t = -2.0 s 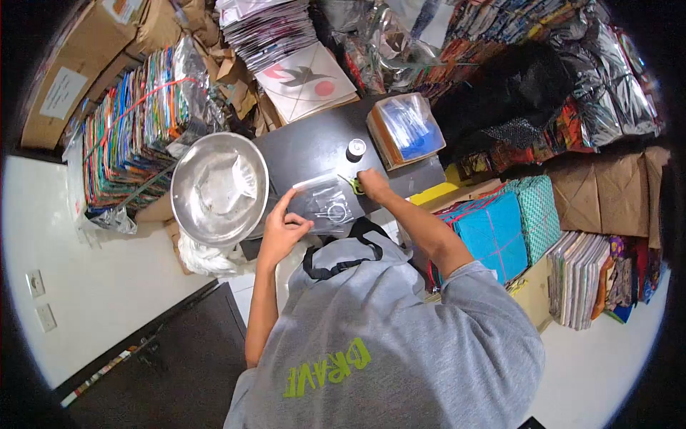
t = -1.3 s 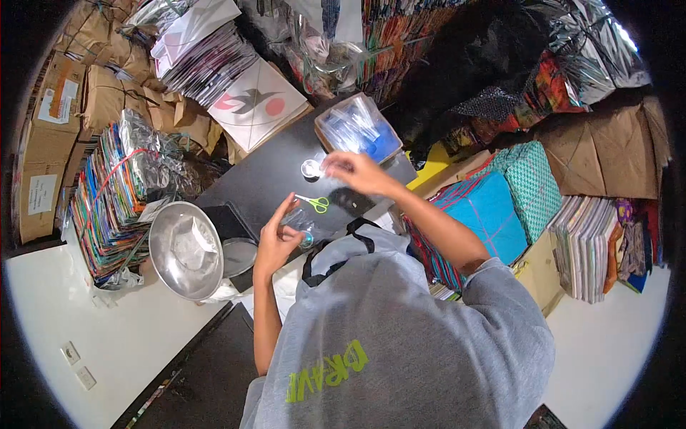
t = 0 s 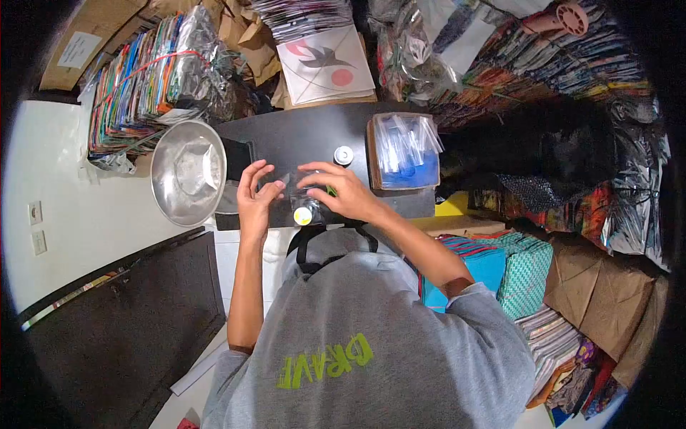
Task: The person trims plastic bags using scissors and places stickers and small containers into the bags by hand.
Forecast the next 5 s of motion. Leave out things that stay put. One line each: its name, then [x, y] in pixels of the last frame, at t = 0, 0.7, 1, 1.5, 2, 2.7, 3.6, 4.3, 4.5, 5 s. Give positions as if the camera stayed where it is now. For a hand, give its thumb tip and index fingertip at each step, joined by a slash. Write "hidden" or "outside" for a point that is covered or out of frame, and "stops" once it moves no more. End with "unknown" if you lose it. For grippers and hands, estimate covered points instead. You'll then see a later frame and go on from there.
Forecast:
dark thread spool with white label: [343, 157] [343, 157] [343, 157] [343, 157] [343, 157] [318, 166] [298, 173] [337, 168] [330, 172] [330, 172]
clear plastic bag: [289, 184] [248, 184] [262, 177] [266, 184] [270, 184] [273, 188] [271, 190] [264, 195] [263, 195] [278, 190]
left hand: [280, 183]/[264, 162] [249, 191]/[232, 159] [258, 199]/[246, 160] [260, 204]/[249, 165] [267, 204]/[251, 165] [269, 209]/[255, 169] [267, 211]/[254, 169] [262, 217]/[244, 174] [263, 216]/[244, 175] [276, 214]/[258, 169]
right hand: [312, 196]/[303, 188] [251, 160]/[250, 146] [271, 163]/[272, 152] [331, 186]/[332, 180] [339, 185]/[341, 174] [321, 162]/[314, 156] [305, 166]/[301, 157] [340, 172]/[349, 152] [330, 183]/[332, 173] [338, 196]/[339, 187]

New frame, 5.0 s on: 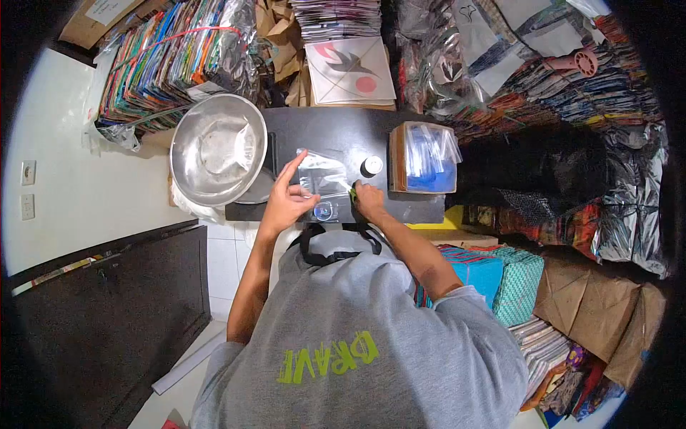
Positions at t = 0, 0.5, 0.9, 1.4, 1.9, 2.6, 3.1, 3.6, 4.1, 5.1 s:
green-handled scissors: [353, 193] [385, 183] [379, 186] [372, 181] [370, 182] [361, 184] [351, 185] [339, 187] [322, 193] [347, 185]
clear plastic bag: [324, 176] [323, 173] [327, 175] [326, 175] [327, 175] [324, 176] [324, 175] [319, 176] [305, 181] [303, 202]
left hand: [318, 200]/[305, 153] [318, 197]/[305, 151] [321, 198]/[309, 150] [318, 199]/[309, 151] [319, 200]/[311, 150] [316, 201]/[307, 152] [315, 202]/[306, 152] [313, 202]/[305, 153] [304, 206]/[298, 157] [287, 220]/[287, 177]
right hand: [358, 195]/[360, 187] [384, 191]/[370, 181] [379, 197]/[364, 189] [373, 192]/[361, 186] [373, 195]/[361, 190] [365, 196]/[353, 191] [354, 198]/[344, 193] [343, 201]/[334, 194] [326, 205]/[320, 198] [344, 191]/[348, 180]

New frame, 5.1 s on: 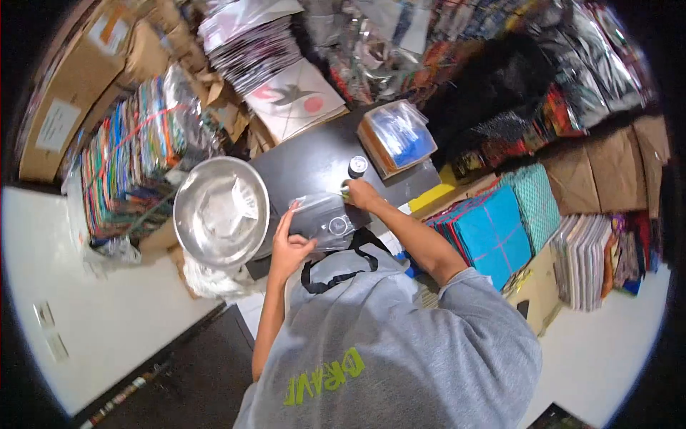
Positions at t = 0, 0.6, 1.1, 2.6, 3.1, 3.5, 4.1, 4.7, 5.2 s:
clear plastic bag: [319, 219] [342, 196] [401, 124] hidden hidden hidden hidden hidden hidden
clear plastic bag: hidden hidden hidden [403, 118] [404, 118] [407, 114] [327, 191] [318, 207] [297, 206]
left hand: [314, 242]/[295, 205] [334, 227]/[321, 185] [340, 212]/[319, 180] [346, 212]/[320, 183] [352, 213]/[326, 188] [341, 208]/[319, 191] [312, 190]/[299, 177] [313, 203]/[317, 191] [288, 178]/[295, 162]
right hand: [345, 199]/[344, 188] [350, 181]/[350, 171] [411, 125]/[418, 118] [419, 111]/[420, 110] [422, 110]/[423, 109] [428, 105]/[429, 105] [345, 186]/[338, 183] [343, 236]/[329, 225] [343, 245]/[332, 229]

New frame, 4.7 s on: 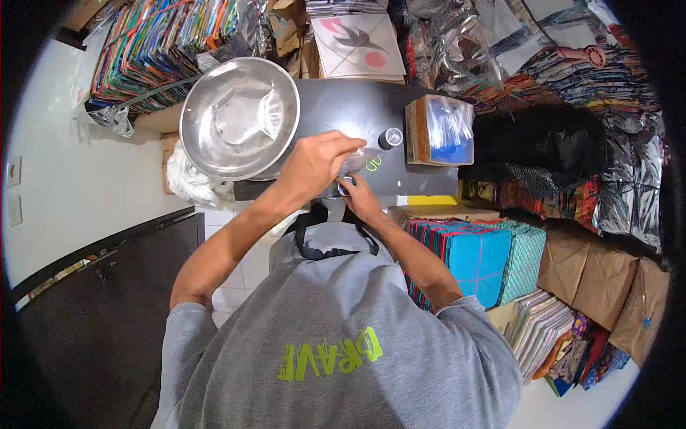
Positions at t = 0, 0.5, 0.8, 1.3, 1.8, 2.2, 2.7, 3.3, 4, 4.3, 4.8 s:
dark thread spool with shiny label: [344, 187] [346, 197] [348, 193] [348, 191] [346, 191] [344, 190] [336, 184] [341, 199] [359, 178] [364, 179] [367, 174]
clear plastic bag: [353, 160] [354, 150] [417, 131] [350, 126] [348, 147] [293, 136] [261, 113] [349, 88] [469, 71] [475, 64] [445, 72]
left hand: [349, 153]/[359, 143] [361, 115]/[383, 102] [397, 79]/[451, 46] [323, 5]/outside [326, 8]/outside [276, 2]/outside outside outside outside outside outside
right hand: [346, 197]/[339, 180] [344, 207]/[342, 186] [346, 205]/[346, 182] [345, 204]/[345, 180] [344, 204]/[344, 180] [340, 202]/[342, 179] [332, 195]/[333, 172] [340, 212]/[337, 188] [360, 191]/[354, 164] [365, 191]/[359, 168] [368, 186]/[363, 163]

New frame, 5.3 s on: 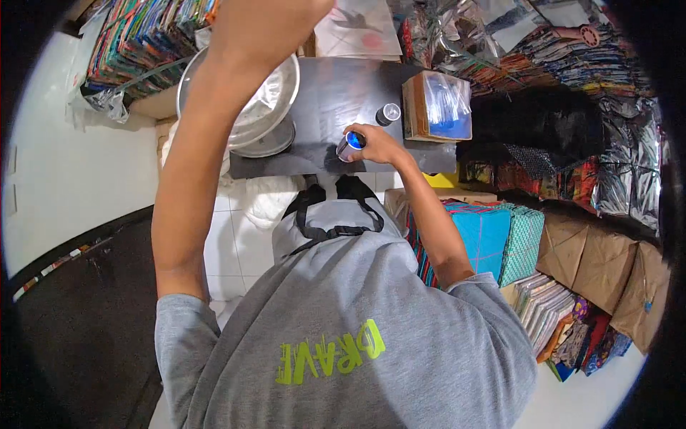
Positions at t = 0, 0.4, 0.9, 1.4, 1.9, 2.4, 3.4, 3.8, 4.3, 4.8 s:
dark thread spool with shiny label: [350, 145] [338, 152] [320, 149] [331, 156] [320, 154] [328, 151] [326, 149] [323, 150] [347, 151] [358, 155]
clear plastic bag: [348, 59] [281, 82] [240, 65] [275, 76] [250, 68] [296, 56] [290, 48] [286, 50] [374, 43] [420, 39]
left hand: outside outside outside [281, 5]/outside [232, 16]/outside outside outside outside outside [410, 17]/[423, 7]
right hand: [350, 159]/[346, 134] [339, 166]/[333, 140] [322, 165]/[314, 140] [331, 172]/[325, 145] [323, 170]/[313, 144] [330, 168]/[322, 142] [328, 164]/[319, 138] [326, 165]/[317, 140] [349, 166]/[339, 140] [362, 169]/[348, 146]

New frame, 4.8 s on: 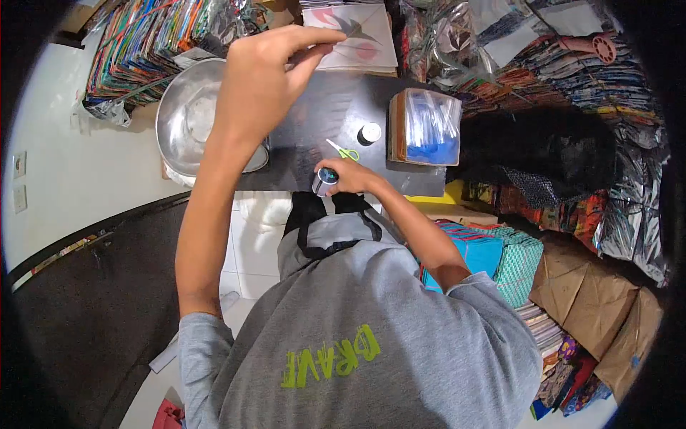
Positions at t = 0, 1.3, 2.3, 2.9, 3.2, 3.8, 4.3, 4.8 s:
dark thread spool with shiny label: [325, 180] [296, 163] [310, 155] [326, 195] [316, 174] [313, 172] [314, 172] hidden
clear plastic bag: [332, 75] [195, 98] [176, 70] hidden hidden hidden [303, 18] [308, 130]
left hand: [319, 50]/[336, 33] [186, 66]/[191, 49] outside outside outside outside outside [320, 150]/[322, 150]
right hand: [328, 195]/[316, 171] [296, 174]/[292, 149] [306, 170]/[307, 143] [325, 209]/[332, 184] [313, 185]/[316, 162] [313, 183]/[313, 160] [332, 164]/[341, 154] [350, 161]/[354, 156]

